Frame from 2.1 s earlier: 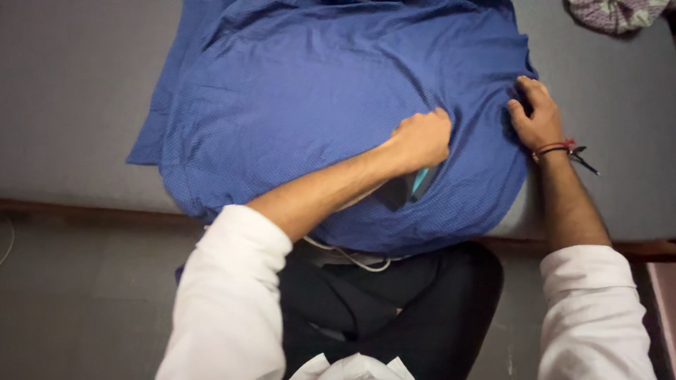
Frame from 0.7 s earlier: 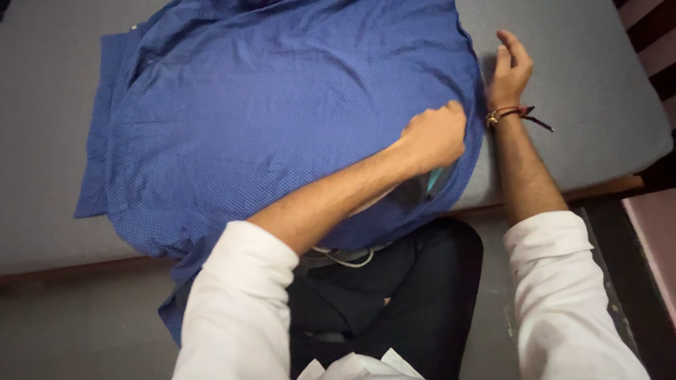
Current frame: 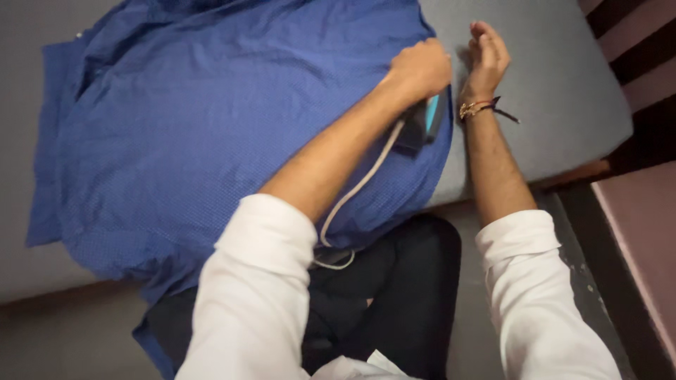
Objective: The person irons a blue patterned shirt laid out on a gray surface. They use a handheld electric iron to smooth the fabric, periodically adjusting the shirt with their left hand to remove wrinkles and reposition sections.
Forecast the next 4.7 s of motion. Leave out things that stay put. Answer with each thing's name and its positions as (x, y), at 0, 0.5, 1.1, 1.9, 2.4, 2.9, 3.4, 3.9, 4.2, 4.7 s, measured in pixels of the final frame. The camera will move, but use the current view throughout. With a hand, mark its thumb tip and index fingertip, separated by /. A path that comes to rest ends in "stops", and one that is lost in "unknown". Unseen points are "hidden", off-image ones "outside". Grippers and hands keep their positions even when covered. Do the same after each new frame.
teal and dark gray electric iron: (425, 112) (414, 101) (378, 108) (291, 51) (300, 88) (257, 122) (236, 85) (345, 137) (342, 141) (203, 169)
left hand: (452, 55)/(431, 49) (169, 134)/(146, 115) (117, 137)/(92, 119) (98, 147)/(76, 128) stops
right hand: (485, 36)/(479, 24) (463, 29)/(459, 29) (348, 77)/(355, 72) (247, 25)/(277, 14) (256, 80)/(283, 68) (212, 116)/(247, 102) (185, 71)/(216, 60) (309, 137)/(337, 120) (303, 138)/(335, 125) (145, 174)/(181, 155)

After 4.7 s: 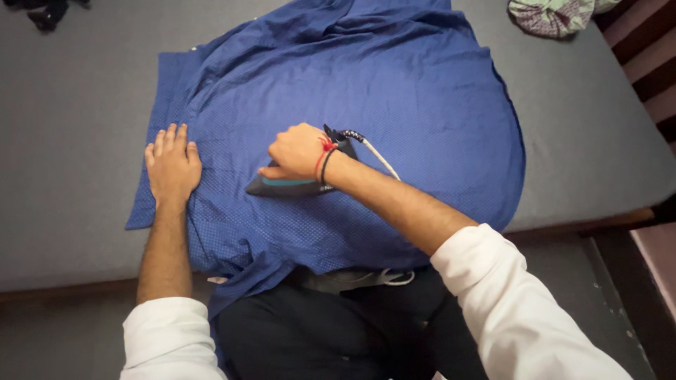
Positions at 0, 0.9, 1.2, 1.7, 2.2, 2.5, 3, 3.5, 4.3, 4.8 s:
teal and dark gray electric iron: (298, 177) (428, 143) (436, 147) (433, 153) (443, 76) (449, 86) (457, 86) (458, 94) (413, 96) (392, 164)
right hand: (261, 175)/(289, 161) (397, 121)/(421, 120) (407, 133)/(431, 129) (407, 135)/(434, 130) (425, 45)/(453, 37) (424, 56)/(449, 57) (436, 52)/(463, 53) (433, 74)/(457, 73) (386, 80)/(409, 75) (367, 156)/(394, 148)

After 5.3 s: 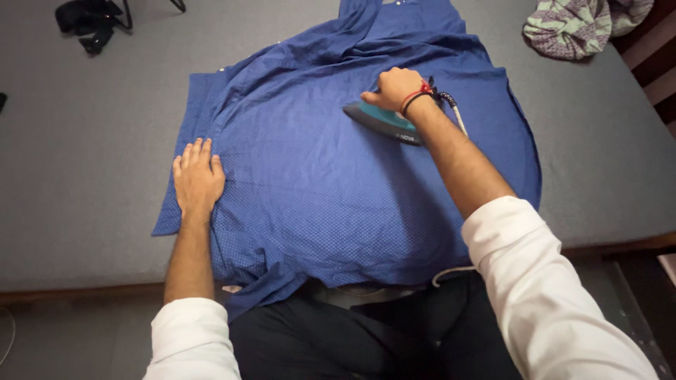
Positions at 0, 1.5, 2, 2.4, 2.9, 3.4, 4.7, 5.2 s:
teal and dark gray electric iron: (389, 119) (418, 113) (498, 100) (485, 137) (470, 168) (444, 130) (413, 128) (421, 189)
left hand: (215, 158)/(205, 140) (250, 151)/(235, 131) (251, 149)/(235, 129) (252, 149)/(236, 129) (253, 149)/(237, 130) (252, 148)/(236, 129) (252, 148)/(237, 130) (255, 143)/(244, 122)
right hand: (362, 98)/(385, 93) (397, 82)/(417, 82) (486, 66)/(511, 67) (462, 119)/(483, 114) (445, 153)/(472, 147) (421, 111)/(442, 107) (389, 105)/(411, 101) (395, 176)/(419, 167)

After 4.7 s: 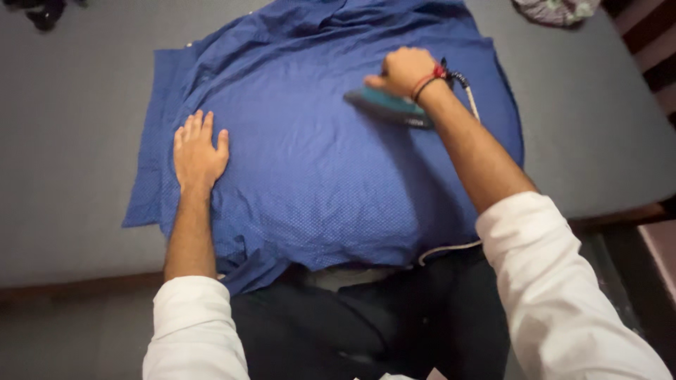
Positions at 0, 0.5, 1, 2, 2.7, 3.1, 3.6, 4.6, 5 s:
teal and dark gray electric iron: (393, 104) (401, 170) (390, 150) (377, 171) (352, 115) (430, 83) (454, 139) (451, 83) (444, 109)
left hand: (224, 132)/(207, 113) (227, 126)/(213, 103) (316, 115)/(308, 94) (226, 127)/(208, 108) stops
right hand: (366, 81)/(390, 76) (373, 157)/(399, 146) (363, 129)/(386, 124) (355, 168)/(375, 149) (323, 90)/(351, 85) (407, 52)/(436, 47) (430, 126)/(452, 116) (433, 46)/(462, 41) (421, 92)/(442, 83)

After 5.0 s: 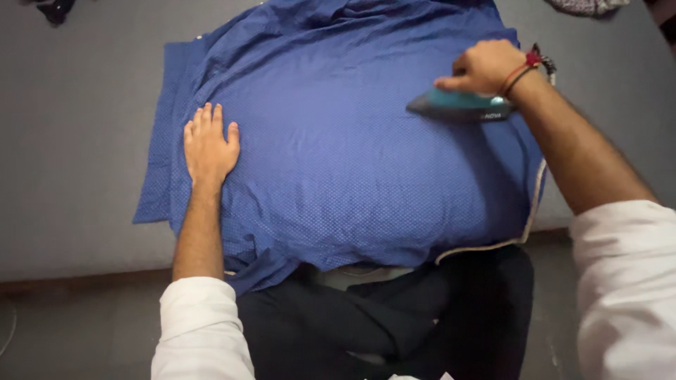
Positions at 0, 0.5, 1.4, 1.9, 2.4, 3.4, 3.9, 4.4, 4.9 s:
teal and dark gray electric iron: (463, 103) (388, 110) (466, 106) (453, 196) (435, 85) (411, 169) (416, 91) (458, 71) (399, 119)
left hand: (234, 126)/(215, 106) (234, 126)/(215, 106) (234, 126)/(216, 106) (234, 126)/(215, 106) (230, 125)/(211, 106) (271, 120)/(264, 102) (286, 106)/(266, 84) (256, 103)/(233, 85) (258, 103)/(234, 86)
right hand: (438, 86)/(460, 76) (362, 85)/(390, 83) (440, 87)/(462, 82) (425, 183)/(453, 170) (411, 55)/(439, 52) (385, 146)/(414, 145) (400, 52)/(422, 56) (438, 30)/(466, 30) (373, 100)/(400, 95)

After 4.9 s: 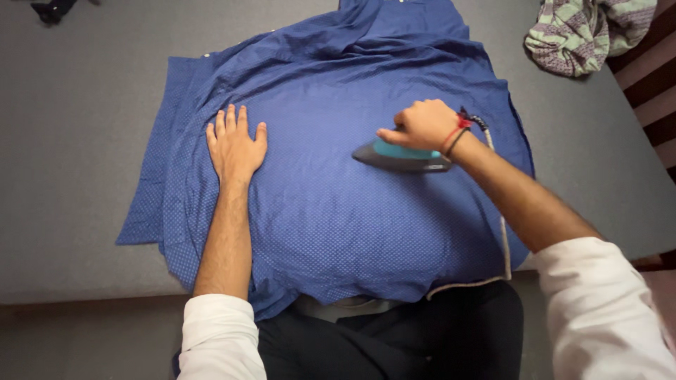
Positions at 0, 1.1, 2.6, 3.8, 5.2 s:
teal and dark gray electric iron: (404, 155) (474, 146) (489, 114) (488, 133) (450, 191)
left hand: (263, 126)/(239, 107) (258, 125)/(237, 107) (252, 125)/(238, 112) (252, 124)/(238, 109) (238, 143)/(220, 119)
right hand: (381, 135)/(406, 132) (451, 126)/(473, 126) (485, 72)/(505, 79) (464, 111)/(483, 102) (431, 191)/(450, 171)

